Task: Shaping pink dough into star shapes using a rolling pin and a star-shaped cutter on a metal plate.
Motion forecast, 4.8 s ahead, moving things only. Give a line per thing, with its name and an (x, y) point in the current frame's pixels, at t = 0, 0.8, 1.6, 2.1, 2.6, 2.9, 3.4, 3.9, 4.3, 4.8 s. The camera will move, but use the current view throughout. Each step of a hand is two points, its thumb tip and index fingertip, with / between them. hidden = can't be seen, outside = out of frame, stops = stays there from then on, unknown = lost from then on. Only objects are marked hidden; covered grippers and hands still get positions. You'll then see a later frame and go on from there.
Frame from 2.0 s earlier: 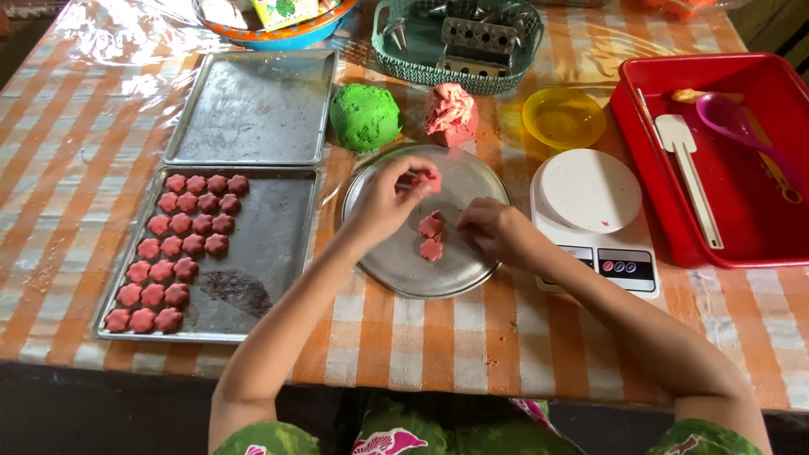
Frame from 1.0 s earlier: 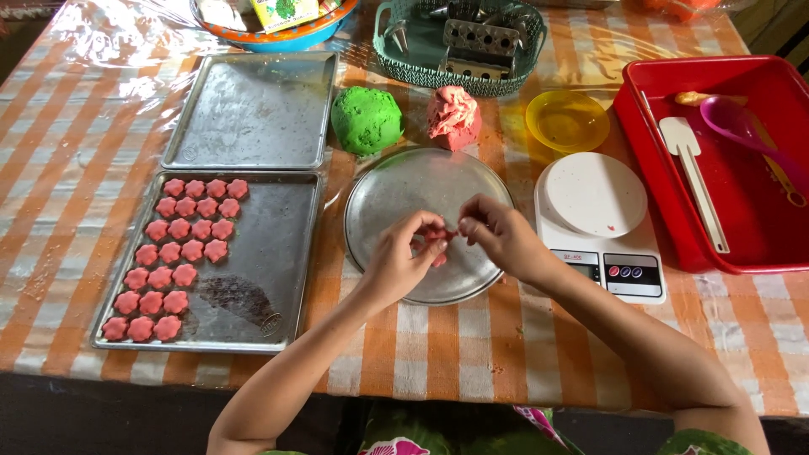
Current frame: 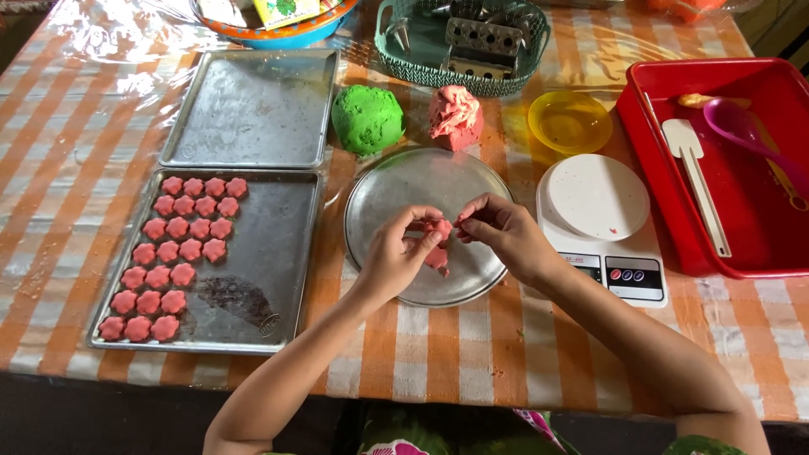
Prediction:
pink star-shaped dough piece: (442, 229) (444, 232) (440, 227) (445, 234) (259, 231) (194, 271) (205, 271) stops
left hand: (443, 232)/(443, 215) (443, 233)/(448, 219) (437, 228)/(435, 215) (447, 238)/(446, 224) (255, 233)/(250, 217) (193, 273)/(183, 262) (204, 273)/(198, 263) (362, 251)/(365, 223) (434, 237)/(440, 225) (442, 239)/(453, 204)
right hand: (462, 224)/(458, 218) (464, 225)/(465, 210) (458, 230)/(454, 227) (462, 225)/(461, 231) (459, 250)/(461, 249) (463, 250)/(457, 253) (463, 249)/(458, 250) (472, 229)/(456, 223) (475, 229)/(454, 224) (468, 221)/(454, 220)

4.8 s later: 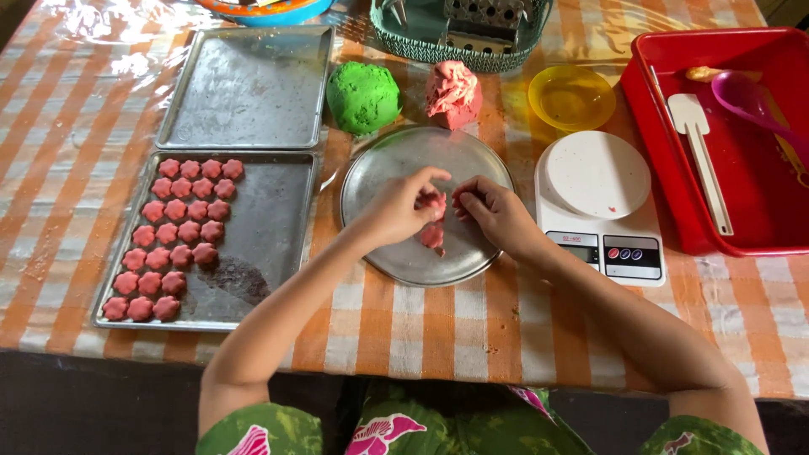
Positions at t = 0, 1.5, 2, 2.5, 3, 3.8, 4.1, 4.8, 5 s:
left hand: (438, 216)/(450, 182) (449, 227)/(448, 197) (447, 220)/(449, 198) (444, 216)/(448, 200) (443, 211)/(446, 197) (436, 209)/(439, 198) (442, 215)/(449, 202) (437, 206)/(436, 195) (445, 213)/(449, 199)
right hand: (465, 198)/(451, 197) (445, 214)/(443, 210) (451, 207)/(447, 204) (458, 202)/(454, 202) (447, 211)/(447, 210) (451, 203)/(449, 203) (452, 203)/(450, 209) (453, 203)/(451, 198) (458, 199)/(454, 198)

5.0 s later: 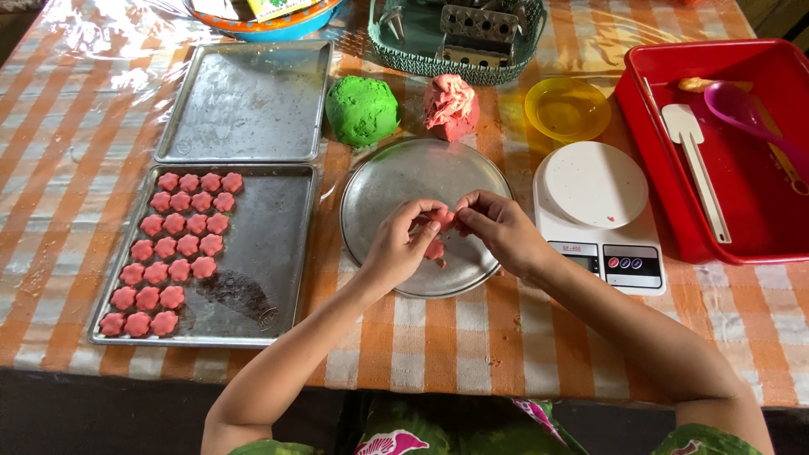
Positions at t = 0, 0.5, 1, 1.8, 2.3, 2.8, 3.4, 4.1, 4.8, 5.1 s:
pink star-shaped dough piece: (442, 217) (443, 218) (317, 225) (198, 292) stops
pink star-shaped dough piece: (435, 249) (435, 249) (435, 249) (435, 249) (435, 252) (434, 253) (161, 320) (189, 320) (188, 313) (188, 313)
left hand: (446, 226)/(450, 212) (447, 226)/(451, 213) (312, 228)/(320, 211) (189, 294)/(185, 283) (424, 252)/(437, 236) (435, 259)/(437, 247) (155, 320)/(147, 308) (186, 316)/(184, 312) (414, 261)/(418, 246) (442, 122)/(436, 89)
right hand: (458, 211)/(453, 210) (455, 216)/(452, 216) (466, 221)/(457, 220) (464, 227)/(455, 223) (461, 213)/(451, 227) (466, 223)/(452, 223) (464, 216)/(457, 220) (465, 224)/(454, 222) (468, 214)/(456, 223) (484, 104)/(461, 100)

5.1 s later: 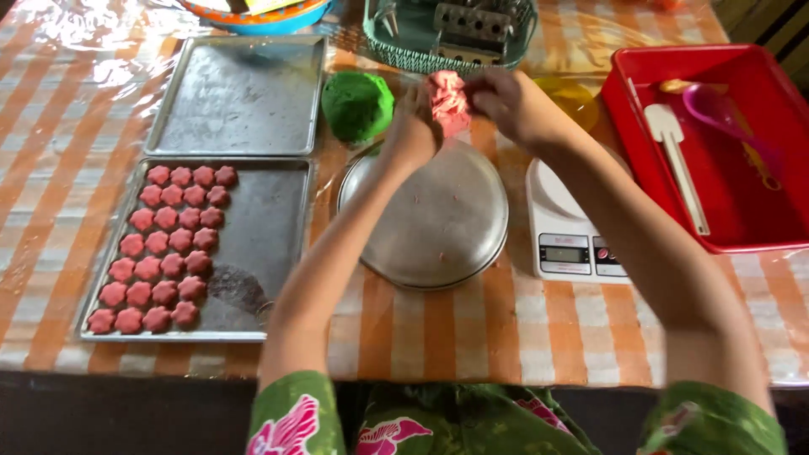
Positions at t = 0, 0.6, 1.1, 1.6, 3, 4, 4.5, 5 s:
large lump of pink dough: (449, 102) (425, 97) (428, 97) (450, 106) (458, 100) (461, 101) (470, 104) (456, 111)
white spatula: (675, 159) (675, 159) (675, 159) (675, 159) (692, 122) (476, 113) (469, 111) (479, 111)
left hand: (436, 118)/(430, 86) (415, 134)/(419, 136) (417, 126)/(420, 131) (432, 120)/(434, 69) (437, 83)/(437, 62) (455, 108)/(444, 90) (443, 97)/(441, 102) (460, 115)/(447, 100)
right hand: (480, 100)/(457, 96) (414, 83)/(427, 78) (418, 72)/(426, 78) (518, 80)/(509, 71) (703, 153)/(709, 138) (490, 141)/(490, 135) (479, 127)/(480, 120) (490, 131)/(484, 136)

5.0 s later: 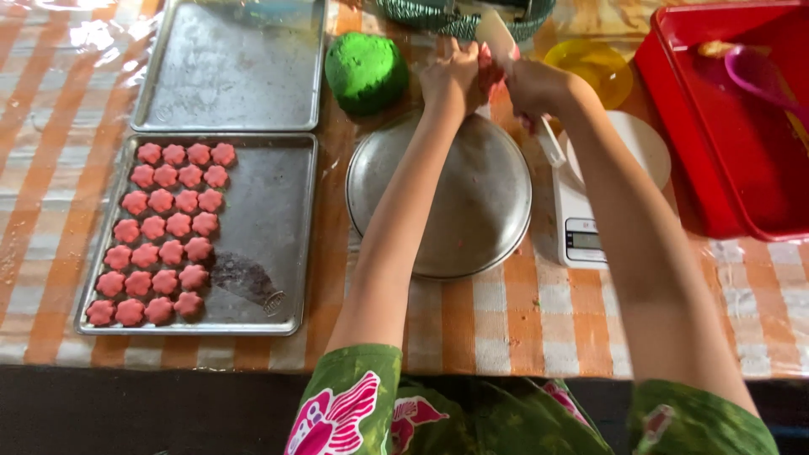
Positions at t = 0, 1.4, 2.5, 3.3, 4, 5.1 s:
large lump of pink dough: (484, 73) (482, 67) (454, 57) stops
small ball of pink dough: hidden hidden (507, 74) (507, 58) (522, 70) (644, 146)
white spatula: (517, 73) hidden (598, 54) (767, 131) stops
left hand: (489, 78)/(474, 60) (462, 96)/(474, 64) (494, 75)/outside (513, 34)/(512, 21) (535, 43)/(539, 49) (481, 80)/(511, 80)
right hand: (525, 97)/(518, 102) (497, 92)/(512, 87) (575, 53)/(570, 65) (626, 223)/(658, 142) (631, 223)/(648, 144) (645, 188)/(651, 122)

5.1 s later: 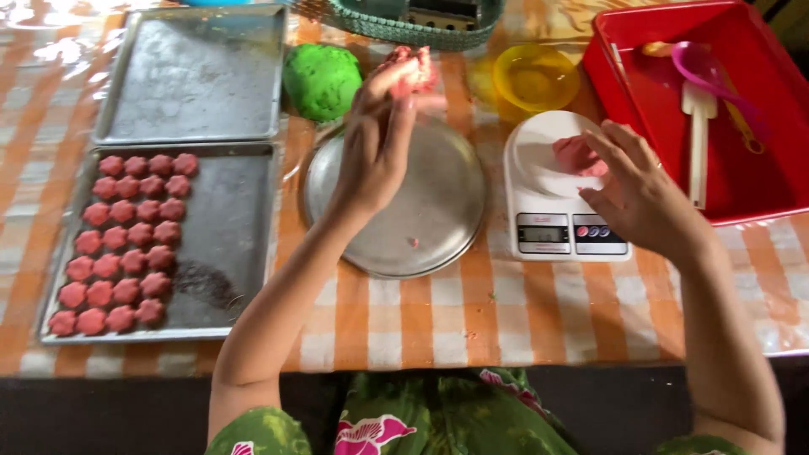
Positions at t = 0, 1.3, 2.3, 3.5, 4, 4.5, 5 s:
small ball of pink dough: (580, 154) (392, 176) (389, 189) (433, 220) (372, 181) (364, 190) (378, 206)
left hand: (404, 102)/(441, 99) (367, 218)/(357, 189) (376, 186)/(380, 165) (405, 209)/(410, 200) (351, 181)/(364, 165) (342, 173)/(345, 173) (372, 191)/(389, 186)
right hand: (585, 194)/(584, 132) (373, 186)/(381, 180) (400, 206)/(409, 161) (439, 153)/(429, 205) (418, 180)/(409, 166) (382, 259)/(376, 251) (405, 209)/(395, 208)

